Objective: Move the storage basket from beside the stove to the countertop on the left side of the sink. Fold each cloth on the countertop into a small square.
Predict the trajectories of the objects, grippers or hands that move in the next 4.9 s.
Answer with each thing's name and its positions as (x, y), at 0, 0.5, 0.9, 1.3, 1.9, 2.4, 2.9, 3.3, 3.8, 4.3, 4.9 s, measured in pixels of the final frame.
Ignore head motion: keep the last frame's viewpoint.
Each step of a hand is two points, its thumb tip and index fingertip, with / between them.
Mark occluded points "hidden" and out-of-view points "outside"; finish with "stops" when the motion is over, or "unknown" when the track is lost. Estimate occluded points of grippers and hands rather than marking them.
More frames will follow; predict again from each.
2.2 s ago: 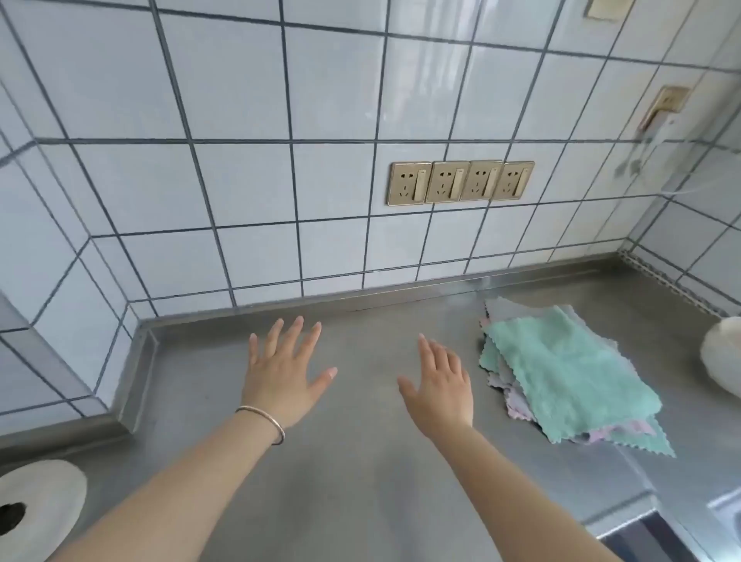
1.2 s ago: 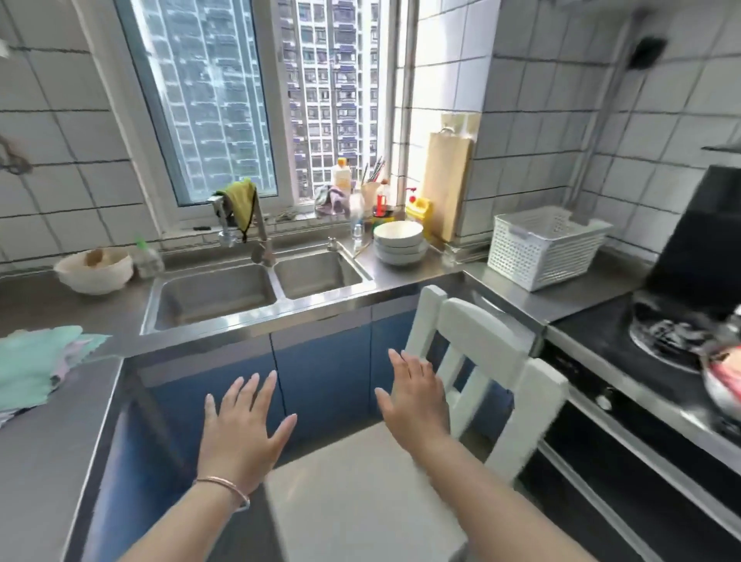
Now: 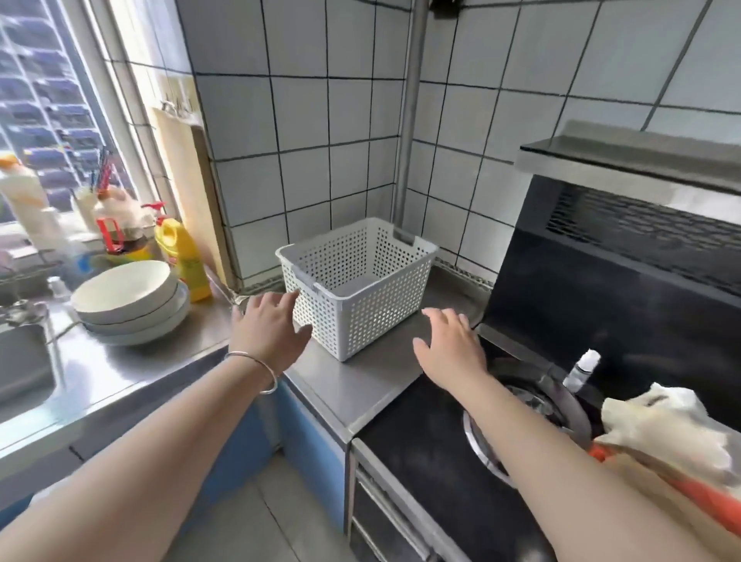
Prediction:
white perforated storage basket: (358, 284) (355, 286) (350, 298) (335, 293) outside hidden hidden hidden hidden hidden hidden
left hand: (311, 320)/(299, 284) (308, 267)/(290, 274) (297, 274)/(302, 290) (247, 264)/(262, 278) outside unknown
right hand: (418, 333)/(426, 304) (405, 232)/(405, 230) (396, 229)/(400, 231) (380, 224)/(385, 232) (108, 208)/(132, 237) unknown

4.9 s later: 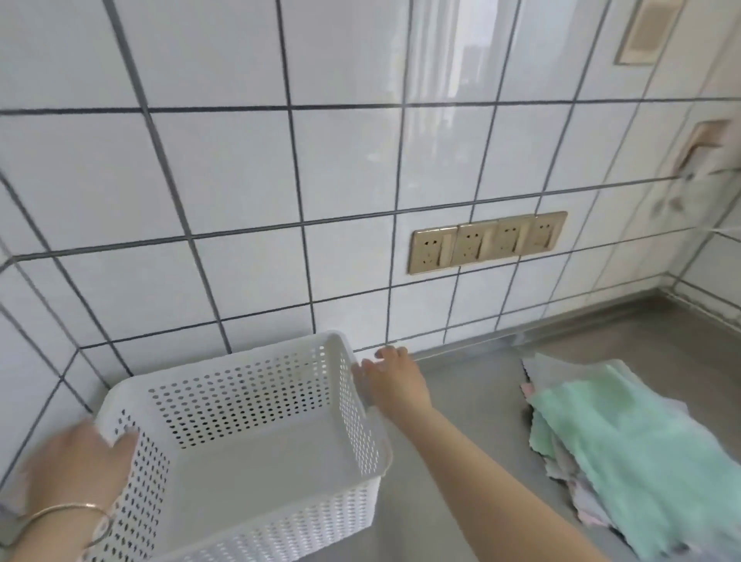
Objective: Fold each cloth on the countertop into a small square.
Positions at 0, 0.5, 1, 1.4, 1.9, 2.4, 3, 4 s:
green and pink cloth: (643, 458) (643, 458) (645, 456) (644, 448) (589, 444) (489, 438) outside outside
left hand: (132, 425)/(109, 454) (585, 399)/(574, 388) (740, 554)/(678, 513) (661, 509)/(656, 500) (563, 424)/(551, 433) (458, 506)/(472, 476) outside (416, 545)/outside
right hand: (368, 359)/(375, 361) (635, 488)/(621, 470) outside/(706, 556) (740, 529)/(736, 537) (687, 401)/(669, 403) (624, 426)/(586, 416) outside (565, 503)/(572, 515)

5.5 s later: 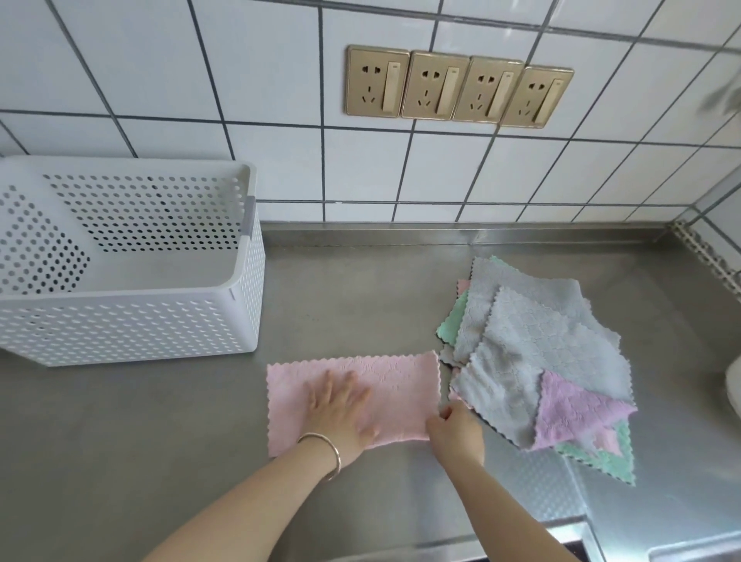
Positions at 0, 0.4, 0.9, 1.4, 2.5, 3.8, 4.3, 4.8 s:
green and pink cloth: (357, 401) (323, 405) (320, 398) (313, 399) (315, 399) (328, 290) stops
grey and purple cloth: (544, 373) (544, 373) (544, 373) (544, 373) (544, 373) (544, 373) (544, 359) (498, 322)
left hand: (374, 418)/(369, 377) (368, 372)/(379, 364) (356, 360)/(353, 364) (285, 371)/(283, 378) (307, 416)/(298, 378) (424, 367)/(431, 352) (501, 445)/(512, 423) (410, 273)/(426, 272)
right hand: (437, 424)/(438, 425) (375, 409)/(374, 405) (357, 429)/(352, 411) (348, 479)/(327, 398) (314, 444)/(323, 406) (483, 402)/(466, 386) (563, 440)/(566, 433) (597, 311)/(607, 318)

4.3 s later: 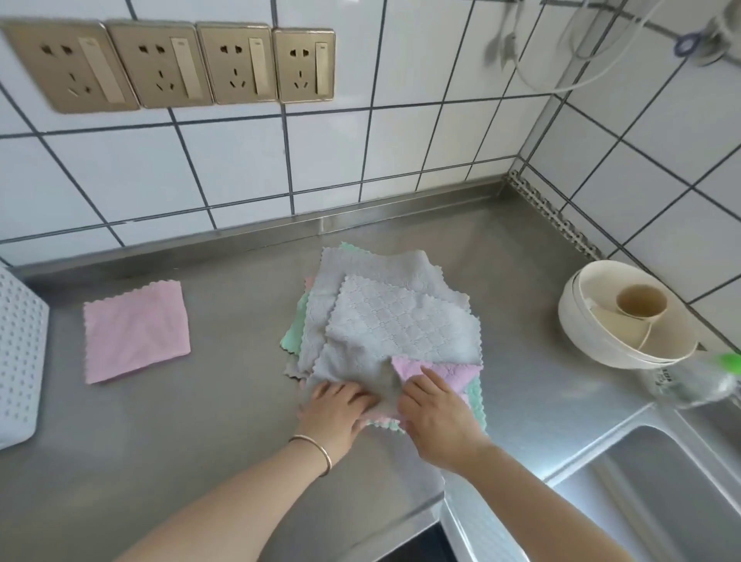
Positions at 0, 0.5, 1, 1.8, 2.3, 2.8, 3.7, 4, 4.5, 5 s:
grey and purple cloth: (396, 342) (324, 323) (145, 346) (185, 517) (197, 484) (200, 476) (185, 482) (144, 497) (111, 506) (109, 514)
left hand: (357, 450)/(367, 422) (159, 306)/(193, 297) outside outside (56, 491)/(63, 488) (67, 481)/(59, 495) (212, 515)/(222, 450) (208, 420)/(217, 438) (77, 485)/(98, 480) (46, 520)/(36, 497)
right hand: (410, 427)/(411, 420) (391, 296)/(404, 299) (270, 324)/(224, 310) (288, 491)/(289, 507) (270, 419)/(279, 430) (273, 405)/(282, 420) (286, 474)/(291, 491) (221, 486)/(222, 479) outside/(125, 494) outside/(120, 506)

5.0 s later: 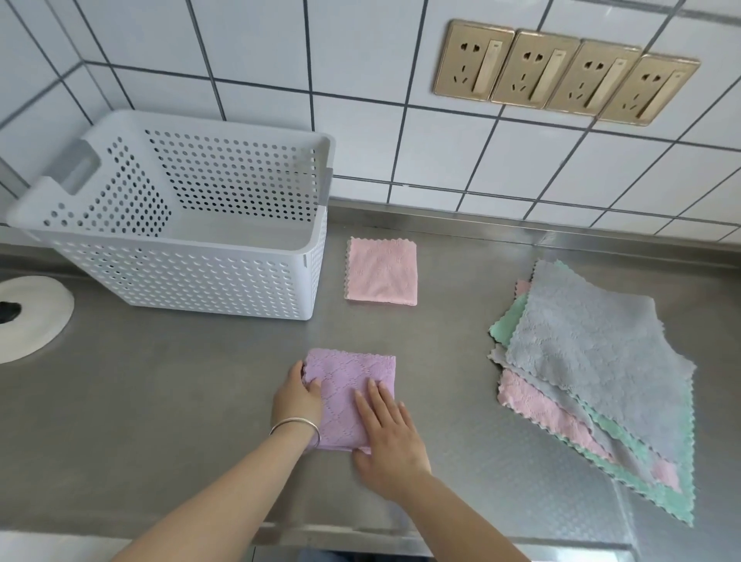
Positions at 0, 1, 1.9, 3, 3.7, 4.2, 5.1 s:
grey and purple cloth: (350, 399) (423, 370) (465, 275) stops
grey and purple cloth: (600, 351) (600, 351) (600, 351) (604, 349) (610, 335) (583, 278) (404, 402)
left hand: (314, 380)/(305, 361) (411, 383)/(403, 349) (459, 295)/(445, 276) (567, 368)/(555, 357) (580, 319)/(580, 324) (576, 224)/(539, 205) (314, 433)/(324, 445)
right hand: (357, 455)/(356, 397) (421, 399)/(439, 353) (475, 289)/(473, 265) (583, 366)/(573, 373) (625, 371)/(616, 366) outside (505, 461)/(506, 486)

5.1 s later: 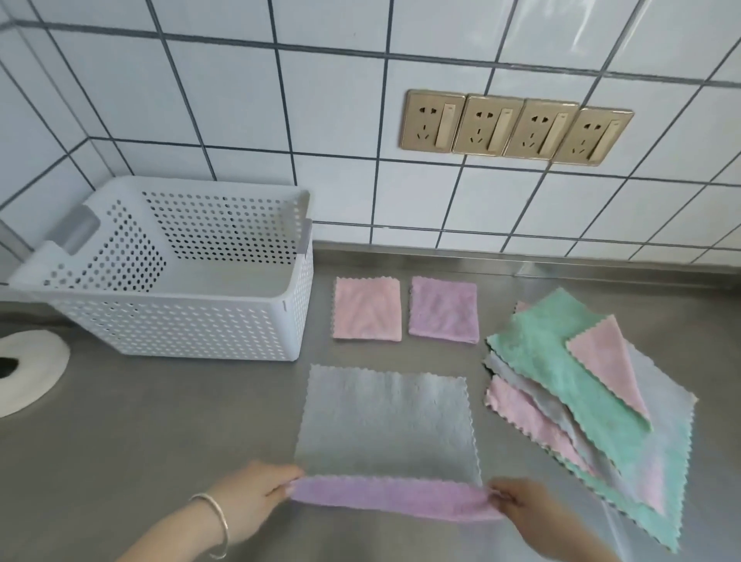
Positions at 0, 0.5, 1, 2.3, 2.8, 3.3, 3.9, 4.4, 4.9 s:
grey and purple cloth: (390, 444) (384, 454) (384, 437) (380, 437) (361, 436) (349, 428) (331, 433) (334, 435) (359, 376)
left hand: (295, 480)/(305, 493) (298, 431)/(298, 442) (306, 391)/(304, 402) (422, 465)/(422, 414) (432, 419)/(434, 417) (378, 396)/(379, 405) (294, 416)/(295, 422) (305, 425)/(285, 429) (327, 370)/(319, 377)
right hand: (491, 503)/(489, 530) (468, 451)/(474, 467) (458, 403)/(459, 411) (464, 471)/(466, 478) (427, 455)/(436, 455) (387, 482)/(387, 438) (370, 483)/(350, 440) (386, 442)/(389, 425) (395, 387)/(399, 393)

